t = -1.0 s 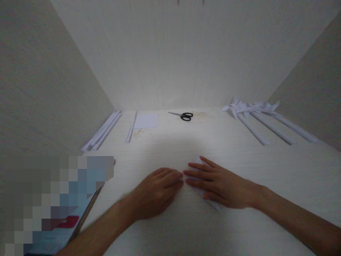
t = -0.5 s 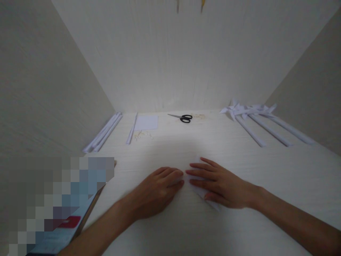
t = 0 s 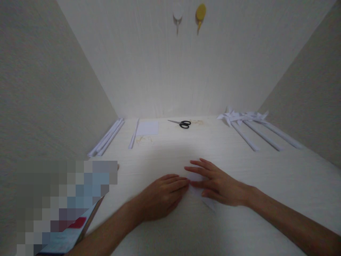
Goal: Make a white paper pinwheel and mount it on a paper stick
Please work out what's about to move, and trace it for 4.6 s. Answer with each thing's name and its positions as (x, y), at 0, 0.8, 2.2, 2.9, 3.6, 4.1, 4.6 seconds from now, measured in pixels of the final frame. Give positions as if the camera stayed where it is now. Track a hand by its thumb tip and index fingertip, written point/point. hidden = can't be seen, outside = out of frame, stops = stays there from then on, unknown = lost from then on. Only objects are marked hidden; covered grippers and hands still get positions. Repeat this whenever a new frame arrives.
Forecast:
white paper square: (199, 185) (199, 183) (201, 187) (202, 186) (201, 189) (201, 198) (190, 195)
left hand: (181, 196)/(191, 188) (181, 198)/(194, 192) (183, 197)/(194, 193) (183, 196)/(193, 192) (182, 196)/(194, 192) (181, 204)/(191, 196) (195, 238)/(201, 205)
right hand: (200, 197)/(189, 186) (205, 181)/(195, 172) (236, 235)/(210, 219) (203, 173)/(192, 162) outside/(205, 228) (219, 223)/(201, 195) (205, 223)/(191, 203)

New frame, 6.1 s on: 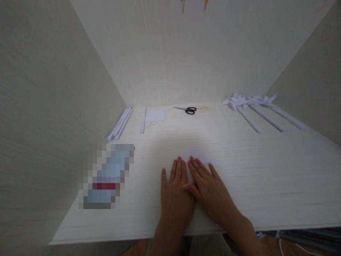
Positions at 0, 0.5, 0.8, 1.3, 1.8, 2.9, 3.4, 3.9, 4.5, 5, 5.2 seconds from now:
white paper square: (194, 156) (196, 156) (195, 155) (196, 156) (199, 158) (206, 162) (206, 161) (204, 160) (202, 162) (200, 161) (195, 158)
left hand: (190, 182)/(187, 163) (193, 180)/(185, 161) (195, 180)/(185, 162) stops
right hand: (184, 185)/(186, 163) (210, 178)/(207, 162) (210, 178)/(206, 162) (211, 178)/(206, 162) (226, 184)/(228, 187) (220, 183)/(227, 183) (220, 184)/(229, 187) (217, 182)/(223, 188) (200, 184)/(201, 161) (206, 171)/(203, 159) (200, 162)/(195, 155)

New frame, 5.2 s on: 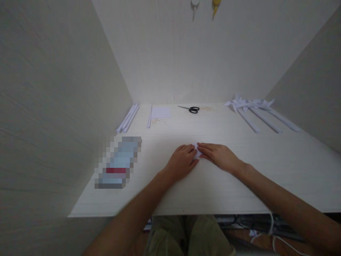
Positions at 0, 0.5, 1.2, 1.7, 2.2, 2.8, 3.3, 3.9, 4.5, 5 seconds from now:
white paper square: (197, 151) (199, 145) (203, 158) (201, 158) (204, 146) (207, 154) (205, 143) (200, 135) (200, 139) (198, 140)
left hand: (198, 160)/(198, 152) (191, 144)/(190, 147) (193, 143)/(189, 152) (193, 142)/(187, 151) (191, 143)/(190, 151) (199, 151)/(198, 157) (189, 142)/(187, 150) (190, 144)/(190, 136) (200, 152)/(193, 139) (188, 138)/(184, 152)
right hand: (202, 155)/(197, 149) (210, 142)/(209, 145) (208, 155)/(212, 160) (205, 153)/(212, 158) (217, 134)/(220, 139) (213, 136)/(218, 141) (220, 130)/(222, 137) (207, 142)/(208, 146) (207, 144)/(212, 150) (207, 146)/(213, 152)

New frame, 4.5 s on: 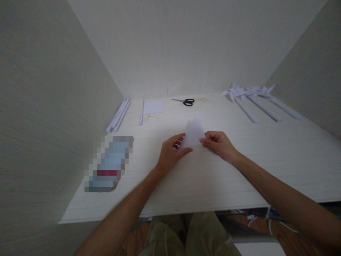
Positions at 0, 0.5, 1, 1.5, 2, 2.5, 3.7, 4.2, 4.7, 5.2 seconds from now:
white paper square: (193, 135) (191, 137) (188, 132) (194, 137) (198, 144) (199, 143) (197, 144) (195, 148) (192, 146) (190, 147)
left hand: (193, 149)/(186, 135) (179, 135)/(177, 150) (185, 142)/(185, 135) (188, 144)/(187, 143) (188, 149)/(190, 132) (201, 162)/(200, 146) (202, 176)/(194, 153) (199, 179)/(196, 158) (200, 179)/(197, 157) unknown
right hand: (200, 140)/(206, 146) (200, 142)/(207, 147) (203, 135)/(205, 138) (215, 126)/(206, 123) (203, 138)/(205, 135) (204, 136)/(206, 127) (211, 142)/(197, 129) (206, 148)/(192, 137) (203, 152)/(193, 142) (200, 169)/(190, 150)

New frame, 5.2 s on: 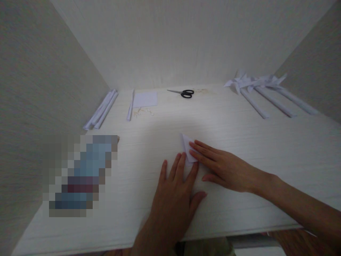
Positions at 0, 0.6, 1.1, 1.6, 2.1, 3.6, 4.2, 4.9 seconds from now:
right hand: (202, 179)/(190, 154) (200, 182)/(188, 156) (200, 181)/(188, 156) (200, 182)/(188, 157) (199, 183)/(186, 159) (198, 185)/(185, 160) (198, 186)/(185, 161) (202, 191)/(183, 161)

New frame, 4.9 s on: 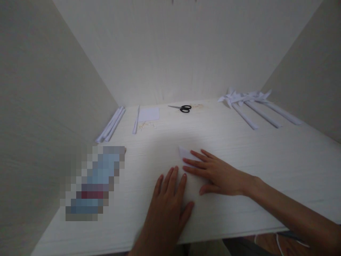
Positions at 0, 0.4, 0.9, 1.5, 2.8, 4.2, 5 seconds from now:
white paper square: (186, 159) (186, 158) (186, 159) (190, 160) (197, 156) (192, 150) (176, 150)
left hand: (189, 201)/(187, 176) (188, 201)/(187, 176) (190, 195)/(188, 172) (202, 178)/(188, 152) (201, 174)/(191, 152) (191, 160)/(184, 144) (180, 158)/(170, 143)
right hand: (199, 196)/(183, 169) (201, 197)/(183, 170) (202, 201)/(183, 172) (201, 200)/(183, 170) (191, 174)/(185, 147) (205, 165)/(199, 145) (178, 162)/(177, 141)

